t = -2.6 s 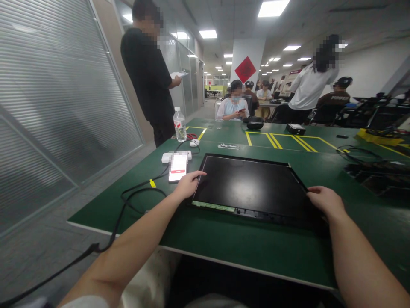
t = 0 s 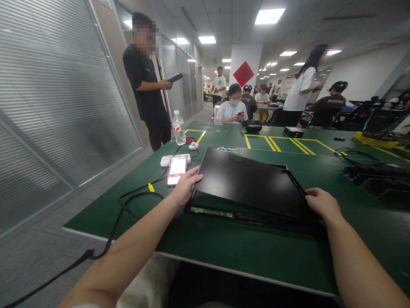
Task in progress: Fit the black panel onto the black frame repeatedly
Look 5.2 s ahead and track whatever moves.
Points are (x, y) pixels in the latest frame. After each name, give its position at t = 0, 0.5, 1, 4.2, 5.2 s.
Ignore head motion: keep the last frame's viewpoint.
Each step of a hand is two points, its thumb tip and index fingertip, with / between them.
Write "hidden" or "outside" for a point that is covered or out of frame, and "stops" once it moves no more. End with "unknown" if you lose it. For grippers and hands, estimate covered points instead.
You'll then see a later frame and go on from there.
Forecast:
flat black panel: (249, 177) (250, 174) (253, 170) (321, 174) (316, 171)
left hand: (205, 176)/(207, 166) (206, 177)/(207, 162) (193, 170)/(198, 161) (212, 194)/(216, 189) (210, 190)/(213, 182)

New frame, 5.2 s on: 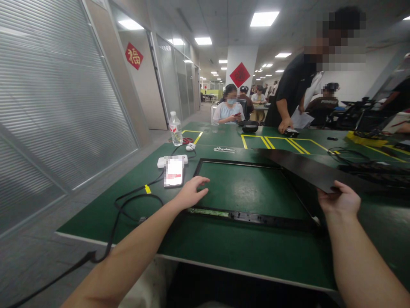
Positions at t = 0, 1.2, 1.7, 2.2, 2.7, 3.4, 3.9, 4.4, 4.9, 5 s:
flat black panel: (310, 169) (244, 171) (239, 172) (238, 176) (238, 177) (238, 176) (240, 179) (241, 180) stops
left hand: (208, 190)/(211, 182) (186, 169)/(189, 162) (186, 170)/(190, 162) (187, 174)/(189, 165) (186, 176)/(188, 169) (187, 176)/(188, 168) (192, 180)/(192, 172) (194, 181)/(195, 173) stops
right hand: (331, 183)/(338, 180) (295, 188)/(291, 184) (295, 185)/(292, 182) (296, 185)/(295, 179) (297, 183)/(296, 180) (297, 180)/(294, 180) (302, 181)/(299, 182) (303, 182)/(301, 184) stops

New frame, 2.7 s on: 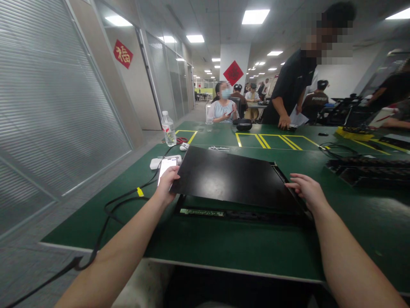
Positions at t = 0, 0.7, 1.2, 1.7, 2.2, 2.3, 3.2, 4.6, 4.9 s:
flat black panel: (232, 175) (232, 174) (234, 177) (235, 179) (236, 181) (237, 181) (237, 182) (237, 184) (237, 185)
left hand: (179, 177)/(181, 169) (180, 177)/(181, 169) (185, 181)/(185, 172) (188, 181)/(188, 173) (188, 182)/(189, 175) (188, 182)/(189, 175) (194, 181)/(193, 174) unknown
right hand: (290, 179)/(289, 176) (290, 177)/(287, 177) (294, 177)/(292, 178) (296, 178)/(293, 179) (295, 180)/(292, 181) (295, 180)/(291, 181) (292, 183)/(290, 184) stops

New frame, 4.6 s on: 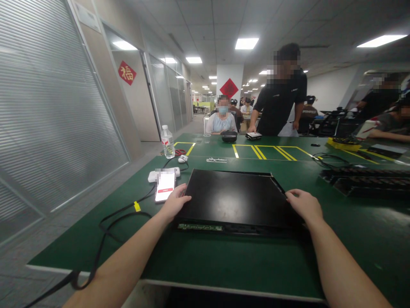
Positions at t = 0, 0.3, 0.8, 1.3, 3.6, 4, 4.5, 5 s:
right hand: (287, 194)/(286, 196) (288, 194)/(286, 196) (288, 194)/(286, 196) (286, 195)/(285, 197) (287, 194)/(285, 196) (292, 195)/(289, 195) (292, 202)/(288, 198) (290, 202)/(289, 197)

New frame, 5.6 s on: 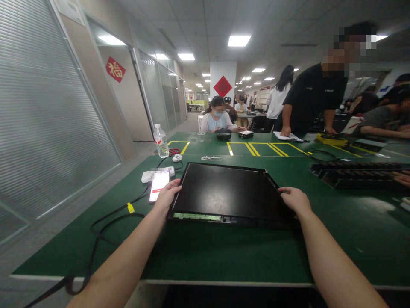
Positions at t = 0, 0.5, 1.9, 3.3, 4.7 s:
left hand: (183, 186)/(180, 180) (185, 187)/(180, 178) (187, 185)/(191, 180) (192, 187)/(191, 175) (193, 195)/(193, 189)
right hand: (283, 196)/(278, 191) (281, 195)/(277, 193) (281, 195)/(276, 193) (278, 188)/(277, 189) unknown

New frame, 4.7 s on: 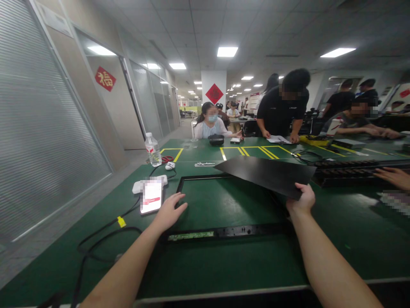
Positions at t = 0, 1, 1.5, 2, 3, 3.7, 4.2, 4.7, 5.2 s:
flat black panel: hidden (296, 176) hidden hidden hidden (243, 176) (228, 182) (215, 184) (214, 186)
left hand: (186, 203)/(187, 197) (191, 213)/(191, 204) (190, 211)/(189, 197) (188, 211)/(188, 198) (186, 207)/(188, 200) (170, 188)/(172, 187) (171, 188)/(176, 183) (163, 187)/(164, 181) (163, 190)/(166, 180)

